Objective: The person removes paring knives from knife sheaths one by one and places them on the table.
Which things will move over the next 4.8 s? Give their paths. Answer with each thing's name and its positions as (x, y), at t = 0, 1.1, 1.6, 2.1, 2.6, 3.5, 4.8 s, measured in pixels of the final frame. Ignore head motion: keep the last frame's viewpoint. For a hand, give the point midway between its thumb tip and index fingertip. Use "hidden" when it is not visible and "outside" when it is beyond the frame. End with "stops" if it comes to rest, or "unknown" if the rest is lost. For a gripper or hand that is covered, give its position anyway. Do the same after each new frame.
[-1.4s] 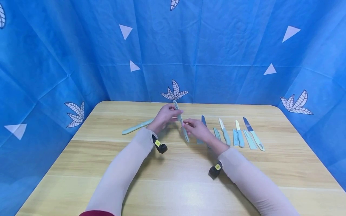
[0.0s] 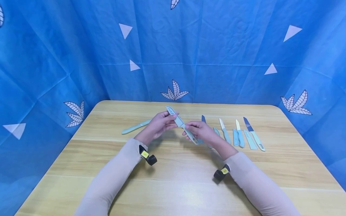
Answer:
steel-bladed paring knife with mint handle: (187, 131) (187, 140) (192, 147) (192, 151) (193, 151) (195, 151) (198, 151)
wide mint slotted knife sheath: (175, 116) (171, 130) (174, 139) (174, 144) stops
left hand: (174, 115) (171, 128) (174, 136) (173, 141) stops
right hand: (183, 127) (181, 137) (184, 145) (183, 150) (185, 150) (187, 150) (190, 151)

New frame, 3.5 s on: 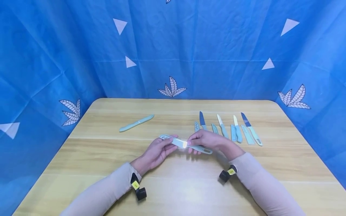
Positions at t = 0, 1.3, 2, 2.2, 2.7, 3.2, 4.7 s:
steel-bladed paring knife with mint handle: (194, 147) (197, 147) (200, 147) (200, 147) (203, 145) (204, 144) (203, 136)
wide mint slotted knife sheath: (172, 140) (171, 141) (171, 140) (171, 140) (170, 138) (167, 136) (167, 134)
left hand: (172, 139) (171, 138) (170, 137) (170, 137) (169, 136) (166, 134) (166, 131)
right hand: (185, 146) (189, 147) (192, 147) (193, 147) (195, 146) (196, 145) (197, 136)

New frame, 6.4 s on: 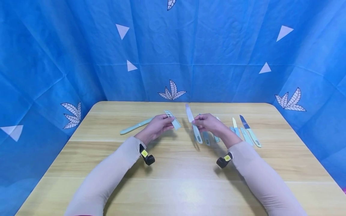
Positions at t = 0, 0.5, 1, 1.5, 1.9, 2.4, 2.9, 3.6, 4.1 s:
wide mint slotted knife sheath: (172, 119) (178, 120) (181, 122) (183, 126) (183, 129) (184, 132) stops
left hand: (172, 119) (175, 120) (178, 123) (180, 127) (181, 130) (180, 131) (180, 132) (175, 126) (166, 121)

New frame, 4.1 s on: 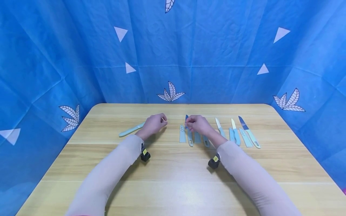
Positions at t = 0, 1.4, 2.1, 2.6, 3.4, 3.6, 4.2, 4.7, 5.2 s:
white-bladed paring knife with mint handle: (133, 130) hidden (137, 128) (144, 129) (151, 132) (152, 133) (156, 138) (158, 141) (165, 143)
narrow mint knife sheath: (141, 126) (147, 122) (145, 116) (144, 114) (145, 117) (145, 119) (146, 125) (148, 129) (153, 134)
left hand: (164, 122) (145, 122) (145, 116) (145, 113) (145, 115) (144, 116) (144, 120) (145, 126) (149, 131)
right hand: (183, 124) (173, 123) (167, 125) (160, 127) (154, 129) (152, 132) (152, 138) (154, 139) (159, 142)

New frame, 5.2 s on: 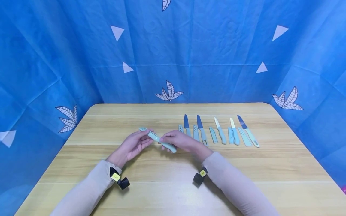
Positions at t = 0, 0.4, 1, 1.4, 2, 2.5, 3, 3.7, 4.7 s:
white-bladed paring knife with mint handle: (163, 143) (169, 148) (177, 151) (181, 152) (183, 154) (185, 154) (185, 155) (186, 155) (189, 154)
narrow mint knife sheath: (150, 134) (155, 139) (164, 141) (167, 143) (169, 145) stops
left hand: (148, 131) (153, 135) (161, 138) (165, 139) (167, 141) stops
right hand: (158, 143) (163, 148) (170, 150) (174, 151) (175, 153) (177, 154) (178, 154) (179, 154) (181, 154)

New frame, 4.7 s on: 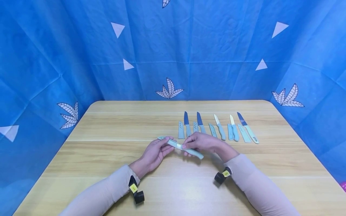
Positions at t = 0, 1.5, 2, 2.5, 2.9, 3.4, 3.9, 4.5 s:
white-bladed paring knife with mint handle: (188, 150) (195, 150) (197, 149) (197, 148) (197, 144) (195, 140) (191, 136) (185, 131)
narrow mint knife sheath: (169, 142) (166, 140) (164, 138) (162, 137) (160, 135) (160, 132) (162, 130) (162, 126)
left hand: (167, 139) (164, 137) (162, 135) (160, 134) (158, 132) (159, 131) (160, 129) (161, 126)
right hand: (181, 150) (187, 150) (189, 150) (189, 148) (189, 143) (187, 138) (184, 133) (179, 126)

